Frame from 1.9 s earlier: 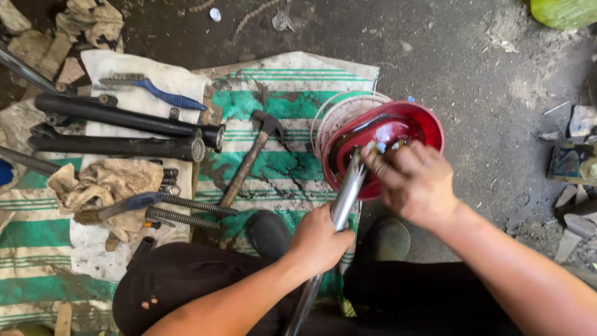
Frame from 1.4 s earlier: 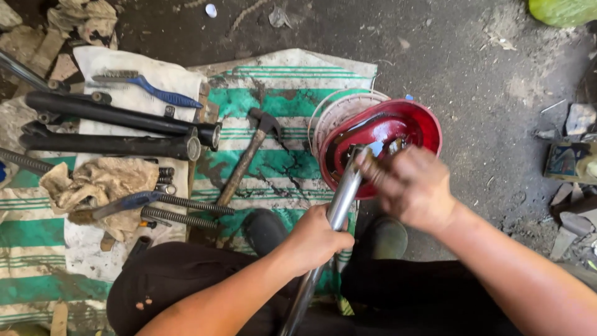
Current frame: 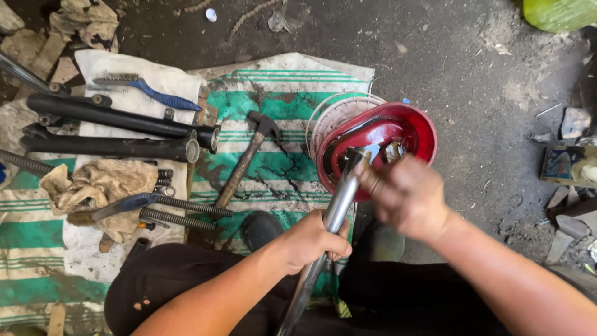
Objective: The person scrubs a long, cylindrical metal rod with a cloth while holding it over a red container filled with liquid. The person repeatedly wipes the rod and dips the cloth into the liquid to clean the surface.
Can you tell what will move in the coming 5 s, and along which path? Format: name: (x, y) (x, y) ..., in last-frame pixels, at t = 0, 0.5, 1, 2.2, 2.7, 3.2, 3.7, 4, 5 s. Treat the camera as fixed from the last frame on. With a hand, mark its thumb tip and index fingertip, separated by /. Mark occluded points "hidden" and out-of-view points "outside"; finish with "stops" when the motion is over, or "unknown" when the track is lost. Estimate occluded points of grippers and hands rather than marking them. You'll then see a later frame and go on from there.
small yellowish scrubbing cloth: (362, 168) (354, 185) (363, 168) (370, 176) (365, 177) (364, 172) (363, 167) (356, 181) (359, 181)
left hand: (347, 254)/(345, 246) (346, 255)/(342, 242) (345, 255)/(341, 246) (351, 226)/(339, 226) (349, 224)/(334, 223) (345, 222)/(331, 222) (343, 225)/(330, 221) (342, 226)/(330, 219) (343, 229)/(330, 224)
right hand: (382, 192)/(359, 166) (367, 205)/(344, 189) (374, 186)/(349, 171) (373, 166)/(363, 160) (367, 170)/(359, 179) (366, 162)/(355, 172) (365, 159)/(351, 180) (359, 172)/(350, 192) (360, 174)/(350, 187)

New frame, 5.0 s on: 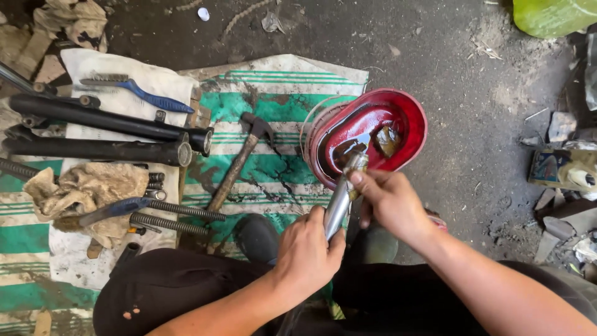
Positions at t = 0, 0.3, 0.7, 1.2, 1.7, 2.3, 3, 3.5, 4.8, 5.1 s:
small yellowish scrubbing cloth: (354, 184) (357, 177) (356, 180) (348, 185) (348, 187) (357, 175) (356, 177) (358, 182) (362, 172) (360, 172)
left hand: (338, 232)/(325, 227) (337, 233)/(323, 228) (336, 233)/(323, 227) (337, 230)/(322, 224) (338, 229)/(323, 225) (333, 242)/(327, 236) (330, 241)/(326, 237) (332, 242)/(327, 238) (334, 244)/(330, 240) (338, 242)/(332, 236)
right hand: (355, 177)/(345, 190) (362, 164)/(352, 180) (356, 176)/(350, 200) (350, 177)/(345, 199) (349, 179)/(343, 196) (365, 163)/(352, 178) (362, 166)/(355, 188) (360, 172)/(350, 194) (366, 161)/(363, 180) (355, 164)/(364, 191)

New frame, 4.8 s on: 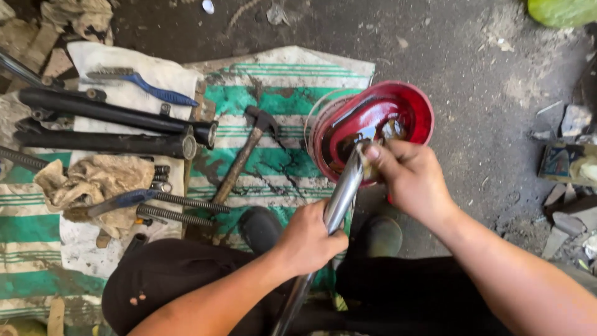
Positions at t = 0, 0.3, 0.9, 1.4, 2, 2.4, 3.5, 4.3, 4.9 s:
small yellowish scrubbing cloth: (367, 162) (365, 163) (393, 137) (408, 126) (377, 165) (358, 189) (360, 183) (359, 181) (371, 158)
left hand: (338, 235)/(334, 231) (342, 232)/(336, 226) (342, 234)/(335, 233) (339, 233)/(333, 231) (339, 232)/(332, 231) (336, 228)/(331, 225) (336, 228)/(326, 218) stops
right hand: (371, 152)/(368, 171) (360, 154)/(368, 181) (399, 154)/(408, 158) (426, 138)/(443, 126) (380, 157)/(383, 147) (358, 179)/(371, 181) (361, 175)/(375, 179) (362, 173)/(376, 177) (368, 155)/(381, 160)

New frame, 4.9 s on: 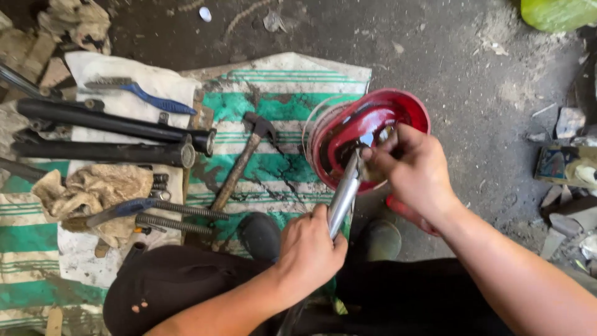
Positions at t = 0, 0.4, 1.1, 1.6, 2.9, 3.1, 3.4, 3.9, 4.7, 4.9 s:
long chrome metal rod: (326, 242) (309, 239) (313, 239) (316, 238) (321, 238) (321, 238) stops
small yellowish scrubbing cloth: (367, 165) hidden hidden (345, 178) (352, 164) (356, 167) (381, 141) (391, 146) (360, 181) (358, 182)
left hand: (333, 234)/(324, 224) (320, 223)/(310, 217) (327, 224)/(314, 212) (333, 222)/(320, 209) (332, 232)/(326, 230) (340, 235)/(336, 228) (341, 242)/(335, 238) (351, 243)/(339, 239) (348, 234)/(336, 236) (347, 232)/(334, 233)
right hand: (363, 162)/(376, 167) (367, 151)/(360, 138) (374, 151)/(377, 151) (336, 180)/(346, 174) (355, 164)/(351, 163) (350, 158)/(358, 165) (385, 130)/(388, 149) (403, 138)/(399, 143) (348, 179)/(367, 182) (340, 186)/(359, 188)

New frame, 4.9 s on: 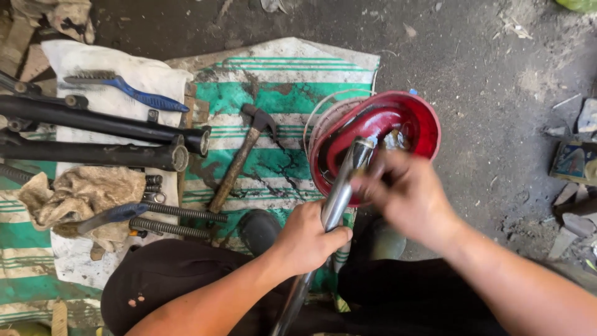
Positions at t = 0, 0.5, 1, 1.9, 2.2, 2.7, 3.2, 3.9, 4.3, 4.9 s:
small yellowish scrubbing cloth: (360, 183) (373, 159) (373, 156) (365, 171) (367, 165) (364, 170) (369, 163) (372, 149) (368, 170) (373, 147)
left hand: (346, 235)/(333, 235) (346, 235)/(331, 239) (340, 228)/(329, 230) (336, 229)/(324, 219) (336, 229)/(323, 220) (336, 227)/(324, 219) (336, 231)/(324, 222) (341, 226)/(325, 223) stops
right hand: (341, 187)/(361, 190) (371, 159)/(385, 170) (371, 155)/(385, 166) (359, 174)/(375, 182) (364, 166)/(380, 175) (357, 177)/(373, 186) (364, 169)/(374, 176) (369, 151)/(383, 163) (361, 173)/(378, 186) (373, 148)/(385, 161)

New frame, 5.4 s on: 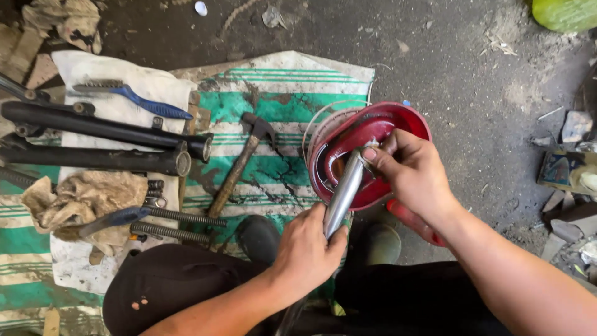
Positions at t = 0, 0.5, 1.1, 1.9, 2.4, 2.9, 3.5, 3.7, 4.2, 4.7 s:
small yellowish scrubbing cloth: (370, 155) (369, 151) (361, 175) (368, 162) (370, 159) (372, 158) (365, 179) (372, 161) stops
left hand: (341, 229)/(327, 226) (339, 228)/(327, 221) (339, 227)/(327, 221) (339, 229)/(328, 227) (341, 230)/(332, 231) (341, 231)/(334, 230) (351, 243)/(337, 238) (354, 246)/(338, 240) (357, 254)/(343, 245) (355, 257)/(343, 247)
right hand: (370, 155)/(383, 166) (368, 152)/(380, 164) (355, 179)/(369, 187) (366, 162)/(377, 172) (370, 158)/(382, 169) (372, 156)/(386, 168) (356, 175)/(372, 185) (364, 159)/(380, 173) stops

